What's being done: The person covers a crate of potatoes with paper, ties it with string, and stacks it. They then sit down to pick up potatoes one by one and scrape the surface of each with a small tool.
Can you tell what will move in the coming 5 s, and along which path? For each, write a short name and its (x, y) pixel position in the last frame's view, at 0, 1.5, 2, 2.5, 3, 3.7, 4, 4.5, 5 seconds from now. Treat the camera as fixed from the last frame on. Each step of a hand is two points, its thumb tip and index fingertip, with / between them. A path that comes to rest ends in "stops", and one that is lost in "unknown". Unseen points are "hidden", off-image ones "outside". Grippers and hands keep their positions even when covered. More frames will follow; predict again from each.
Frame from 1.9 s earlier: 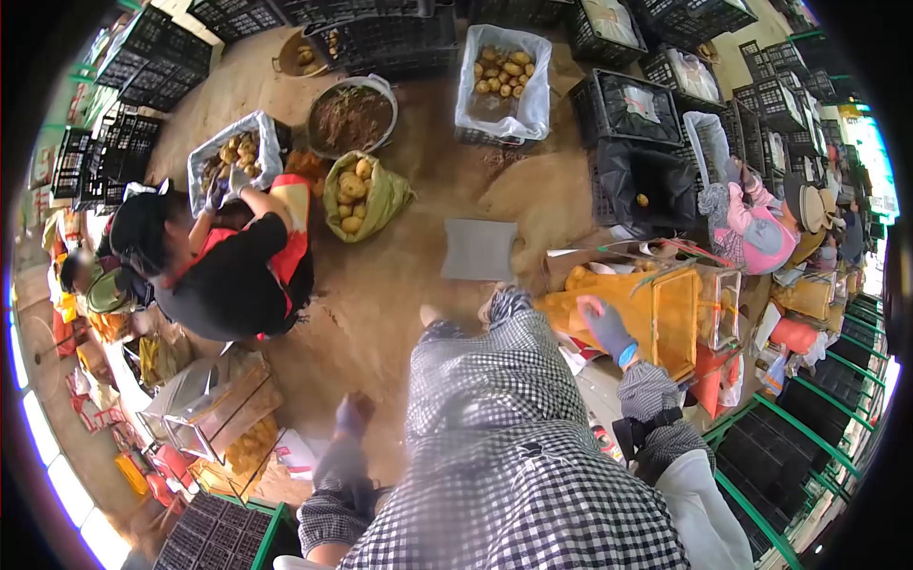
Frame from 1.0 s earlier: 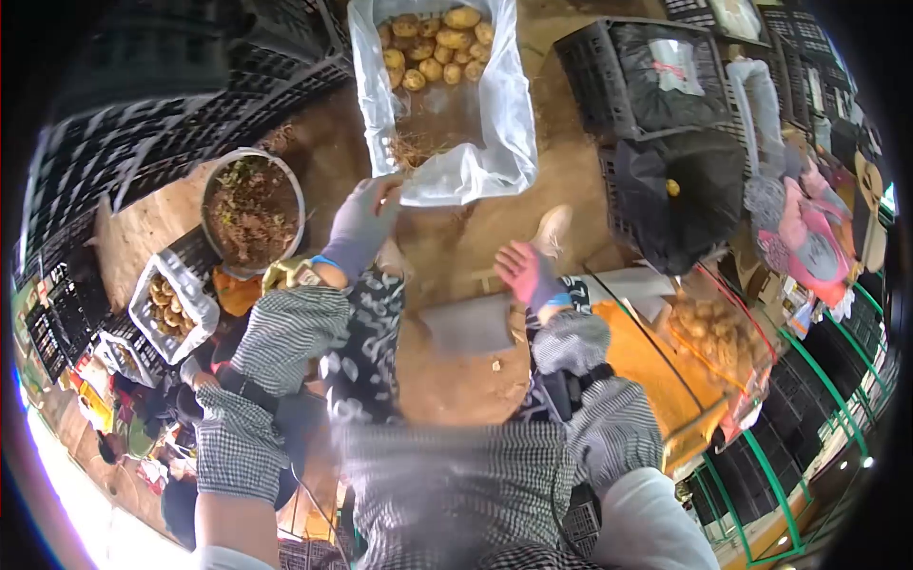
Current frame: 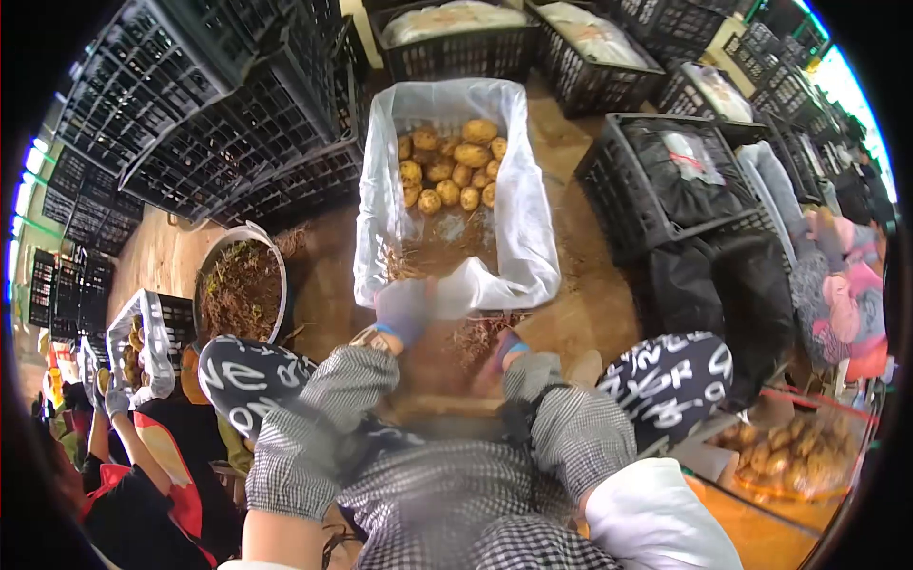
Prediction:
crate with white liner: (454, 199) (450, 271) stops
small scraper with green string: hidden hidden (576, 254) (582, 244) (545, 292) (481, 339) (502, 264) (482, 267) (474, 288)
large mud-caked potato: hidden (404, 188) (420, 188) (440, 249) (452, 314) (443, 307) (434, 299) (436, 306) (440, 304)
left hand: (431, 288)/(426, 295) (429, 195)/(420, 180) (437, 186)/(422, 181) (393, 239)/(447, 228) (424, 291)/(494, 293) (436, 310)/(456, 283) (405, 285)/(456, 278) (405, 284)/(461, 287) (409, 281)/(451, 284)
right hand: (495, 354)/(497, 354) (536, 253)/(541, 250) (580, 245)/(578, 248) (599, 234)/(592, 229) (560, 318)/(555, 322) (490, 324)/(489, 322) (512, 282)/(511, 263) (496, 281)/(492, 255) (496, 307)/(474, 280)

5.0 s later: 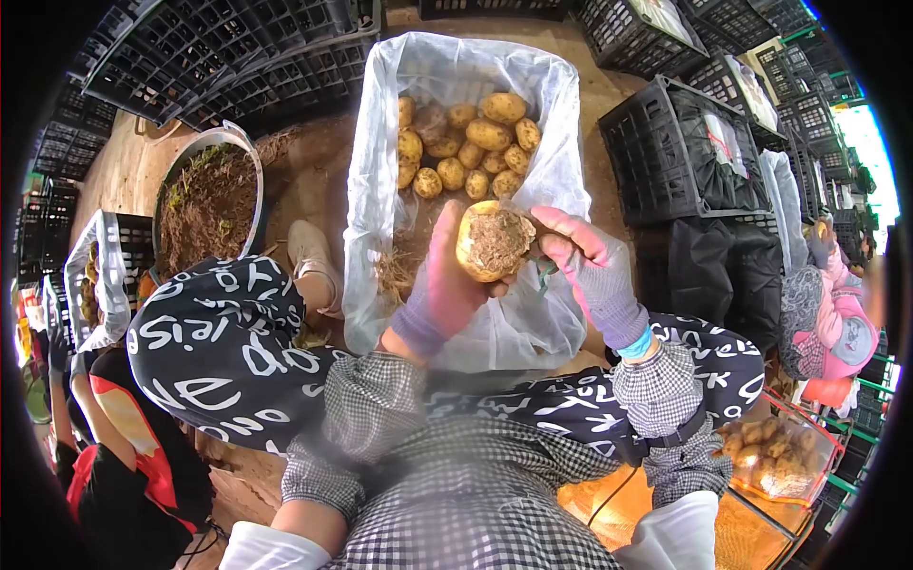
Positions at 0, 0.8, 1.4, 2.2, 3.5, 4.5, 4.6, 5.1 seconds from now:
small scraper with green string: (534, 225) (500, 272) (544, 225) (521, 262) (541, 218) (593, 185) (542, 201) (557, 174)
large mud-caked potato: (492, 239) (479, 228) (466, 214) (486, 229) (486, 238) (482, 230) (503, 249) (520, 270)
left hand: (454, 203)/(510, 216) (440, 198)/(492, 202) (424, 193)/(458, 184) (438, 195)/(497, 208) (439, 201)/(511, 216) (455, 215)/(486, 202) (460, 232)/(499, 221) (474, 221)/(549, 255)
right hand: (556, 253)/(535, 216) (529, 280)/(513, 267) (557, 248)/(555, 224) (548, 268)/(532, 243) (570, 243)/(558, 217) (587, 222)/(585, 193) (556, 241)/(537, 210) (562, 203)/(547, 188)

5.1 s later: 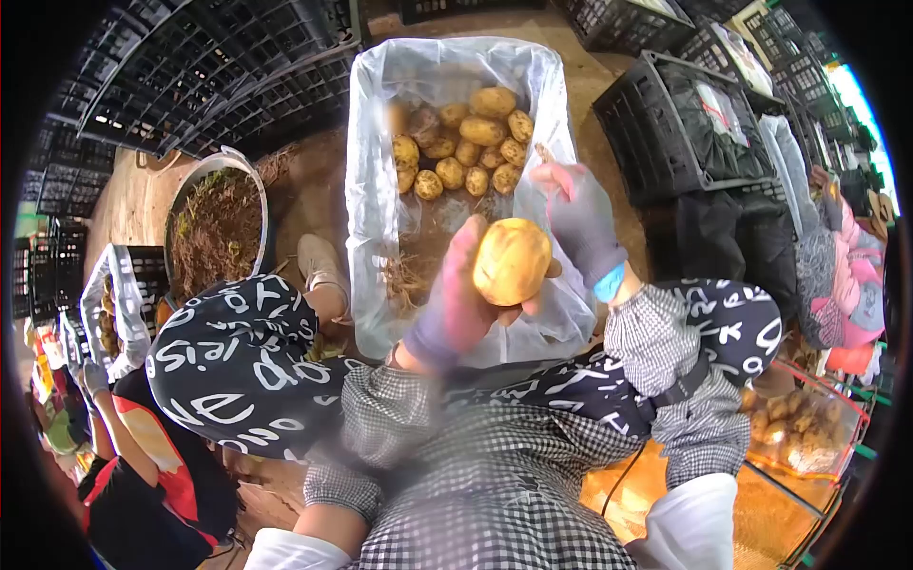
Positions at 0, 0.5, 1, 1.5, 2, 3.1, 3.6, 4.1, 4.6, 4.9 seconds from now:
small scraper with green string: (546, 161) (559, 192) hidden hidden hidden (504, 238) (526, 225) (563, 200) (556, 199) (582, 216)
large mud-caked potato: (512, 261) (488, 234) (557, 251) (632, 248) hidden hidden hidden hidden hidden hidden
small yellow potato: (428, 184) (428, 184) (428, 184) (428, 184) (430, 178) (486, 243) (495, 240) (494, 228) (533, 237) (563, 257)
left hand: (461, 217)/(542, 243) (459, 221)/(487, 194) (572, 283)/(535, 197) (551, 225)/(551, 217) (443, 176)/(418, 193) (461, 219)/(500, 231) (472, 209)/(505, 225) (477, 220)/(501, 212) (535, 269)/(516, 208) (525, 225)/(533, 217)
right hand: (555, 190)/(538, 177) (572, 207)/(549, 195) (589, 265)/(556, 235) (653, 253)/(634, 232) (750, 278)/(748, 276) (529, 261)/(523, 200) (535, 251)/(530, 194) (551, 241)/(550, 195) (548, 263)/(538, 209) (572, 273)/(575, 225)

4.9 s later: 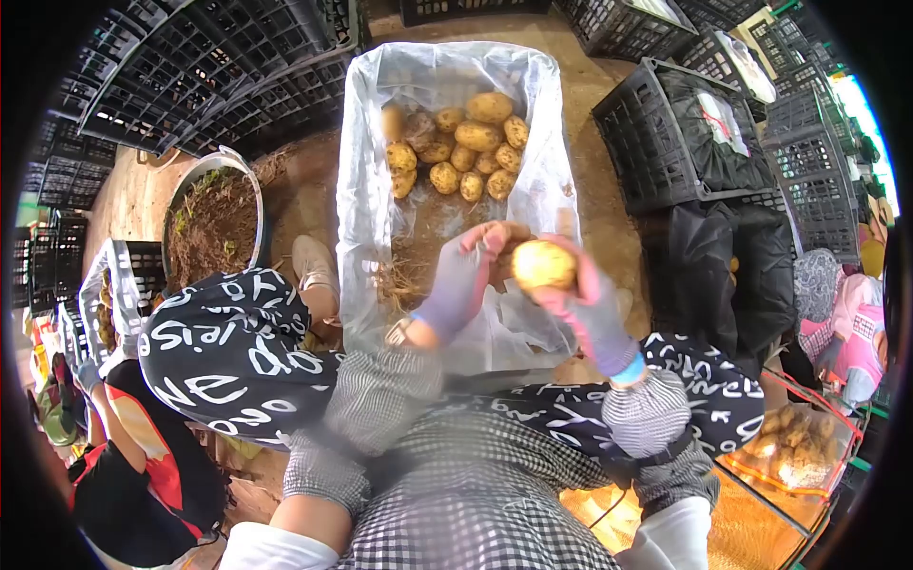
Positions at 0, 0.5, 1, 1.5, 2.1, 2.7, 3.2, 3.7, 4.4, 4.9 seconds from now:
small scraper with green string: (565, 225) (574, 207) (581, 193) (580, 194) (584, 195) hidden hidden (551, 203) (606, 222) (543, 225)
dark brown rotten potato: (418, 130) (418, 130) (417, 127) (407, 120) (376, 114) (126, 231) hidden hidden hidden hidden
round yellow potato: (401, 155) (401, 155) (401, 155) hidden hidden hidden hidden (416, 148) (504, 158) (473, 261)
left hand: (506, 234)/(517, 225) (426, 140)/(424, 140) (407, 136)/(421, 134) (387, 130)/(410, 111) (367, 139)/(378, 120) (123, 243)/(124, 236) (143, 180)/(156, 176) (424, 157)/(431, 138) (510, 188)/(508, 139) (506, 313)/(442, 213)
right hand: (553, 282)/(559, 234) (753, 266)/(746, 261) (550, 222)/(571, 189) (542, 222)/(569, 187) (553, 221)/(572, 190) (561, 225)/(582, 193) (551, 232)/(580, 198) (566, 242)/(544, 232) (604, 277)/(596, 252) (492, 313)/(510, 231)

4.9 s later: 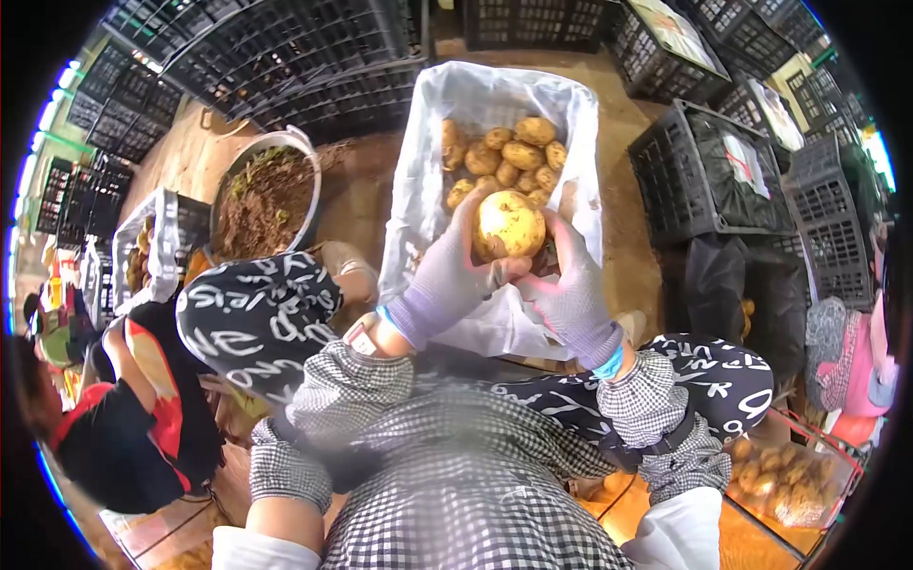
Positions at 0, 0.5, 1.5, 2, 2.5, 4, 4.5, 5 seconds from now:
small scraper with green string: (566, 204) (591, 213) (560, 223) (535, 242) hidden (564, 229) (630, 208) hidden
round yellow potato: (509, 225) (543, 240) (535, 234) (527, 240) (543, 241) (549, 236) (557, 234) (828, 293)
left hand: (531, 267)/(489, 188) (515, 210)/(534, 217) (501, 213)/(540, 212) (495, 221)/(535, 221) (550, 259)/(545, 210) (553, 260)/(545, 211) (555, 252)/(550, 210) (545, 236)/(550, 206)
right hand: (519, 272)/(541, 206) (539, 275)/(562, 216) (559, 252)/(561, 216) (547, 265)/(545, 231) (577, 239)/(548, 237) (578, 258)/(575, 221) (603, 239)/(608, 209) (830, 316)/(823, 296)

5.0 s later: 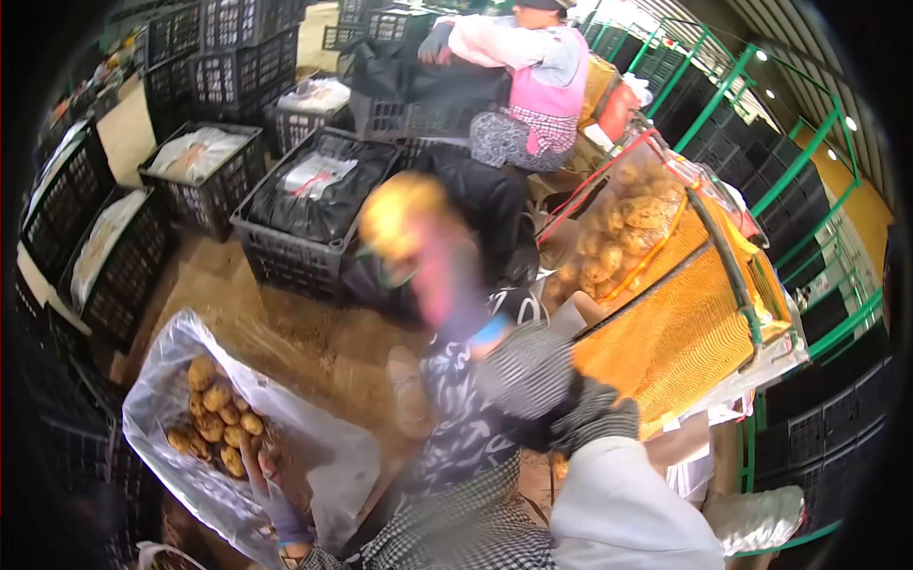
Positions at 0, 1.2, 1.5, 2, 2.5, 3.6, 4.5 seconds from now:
small scraper with green string: hidden (283, 305) (262, 347) (255, 436) (267, 442) (253, 413) (424, 253)
oblong yellow potato: hidden (243, 456) (241, 415) (286, 465) (277, 457) (276, 453) (399, 235)
left hand: (266, 463)/(249, 434) (252, 451)/(228, 457) (253, 426)/(230, 415) (275, 485)/(260, 460) (293, 468)/(255, 454) (291, 470)/(250, 446) (242, 429)/(234, 440)
right hand: (427, 216)/(411, 208) (299, 336)/(281, 325) (287, 381)/(266, 367) (286, 471)/(266, 448) (291, 453)/(258, 434) (280, 465)/(259, 435) (422, 234)/(414, 231)

